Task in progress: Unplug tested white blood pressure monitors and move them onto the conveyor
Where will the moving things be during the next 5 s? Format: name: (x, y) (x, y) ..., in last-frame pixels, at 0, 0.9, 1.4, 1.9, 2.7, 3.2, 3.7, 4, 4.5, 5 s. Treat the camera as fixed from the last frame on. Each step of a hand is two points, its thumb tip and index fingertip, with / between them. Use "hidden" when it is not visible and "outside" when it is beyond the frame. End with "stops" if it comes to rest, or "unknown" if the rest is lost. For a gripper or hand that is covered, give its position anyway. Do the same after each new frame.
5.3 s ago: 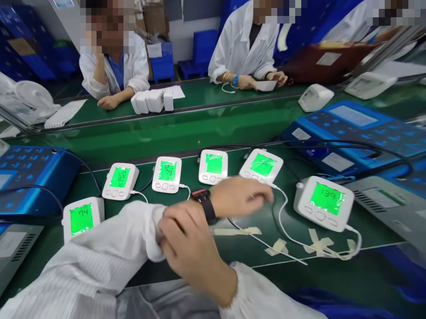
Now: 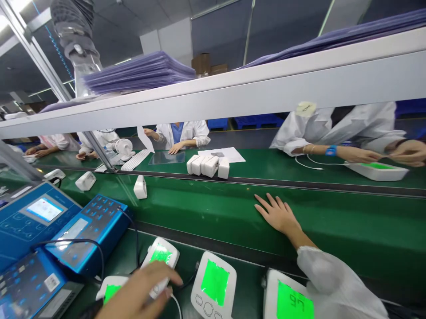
white blood pressure monitor: (214, 286) (214, 286) (214, 286) (214, 286) (214, 286) (214, 286) (214, 260) (214, 262) (204, 255) (204, 255)
white blood pressure monitor: (140, 187) (156, 190) (162, 227) (178, 316) (196, 303) (197, 296) (241, 304) (234, 304) (216, 291) (215, 296)
left hand: (174, 288)/(182, 278) (154, 187)/(158, 186) unknown
right hand: (256, 205)/(257, 195) (278, 206)/(278, 196) (267, 214)/(271, 215) (220, 301)/outside outside outside outside/(234, 286) outside/(232, 286) (209, 309)/(223, 273) (207, 312)/(224, 273)

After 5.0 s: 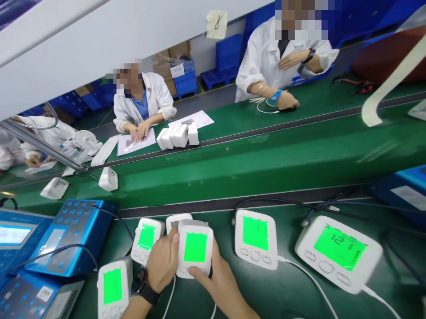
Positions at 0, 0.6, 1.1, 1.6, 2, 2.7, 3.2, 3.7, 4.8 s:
white blood pressure monitor: (177, 222) (190, 220) (180, 165) stops
white blood pressure monitor: (195, 251) (195, 248) (193, 236) (193, 232) (194, 231) (197, 235) stops
white blood pressure monitor: (109, 179) (109, 179) (109, 179) (109, 179) (119, 180) outside (83, 297) (104, 291) (133, 250)
white power cable: (171, 297) (171, 297) (171, 297) (171, 297) (171, 297) (160, 305) outside outside hidden
left hand: (180, 234)/(184, 245) (186, 225)/(181, 219) (168, 158)/(165, 157) (112, 177)/(126, 169) (130, 174)/(132, 173) outside/(120, 290) (110, 287)/(120, 265) (118, 284)/(130, 264) unknown
right hand: (192, 264)/(204, 229) (195, 260)/(205, 228) (196, 248)/(209, 222) (195, 240)/(210, 218) (196, 240)/(209, 218) (155, 256)/(157, 266) (136, 288)/(135, 290) (139, 300)/(144, 309) (145, 259)/(160, 237)

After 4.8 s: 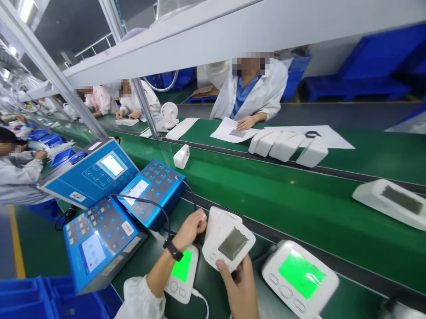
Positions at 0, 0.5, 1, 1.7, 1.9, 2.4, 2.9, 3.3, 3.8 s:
white blood pressure monitor: (221, 220) (221, 220) (225, 219) (280, 181) stops
white blood pressure monitor: (230, 246) (222, 250) (224, 255) (230, 245) (232, 245) (223, 244) (219, 243) stops
white blood pressure monitor: (181, 157) (181, 157) (181, 157) (212, 163) (215, 162) (188, 228) (147, 285) (153, 275) (158, 283)
white power cable: (205, 303) (205, 303) (205, 303) (205, 303) (205, 303) (205, 303) (205, 303) outside outside
right hand: (221, 257)/(232, 241) (215, 261)/(225, 241) (218, 268)/(224, 242) (225, 259)/(234, 238) (227, 259)/(236, 238) (219, 254)/(233, 238) (212, 276)/(217, 265) (181, 282)/(190, 306) (186, 300)/(187, 300)

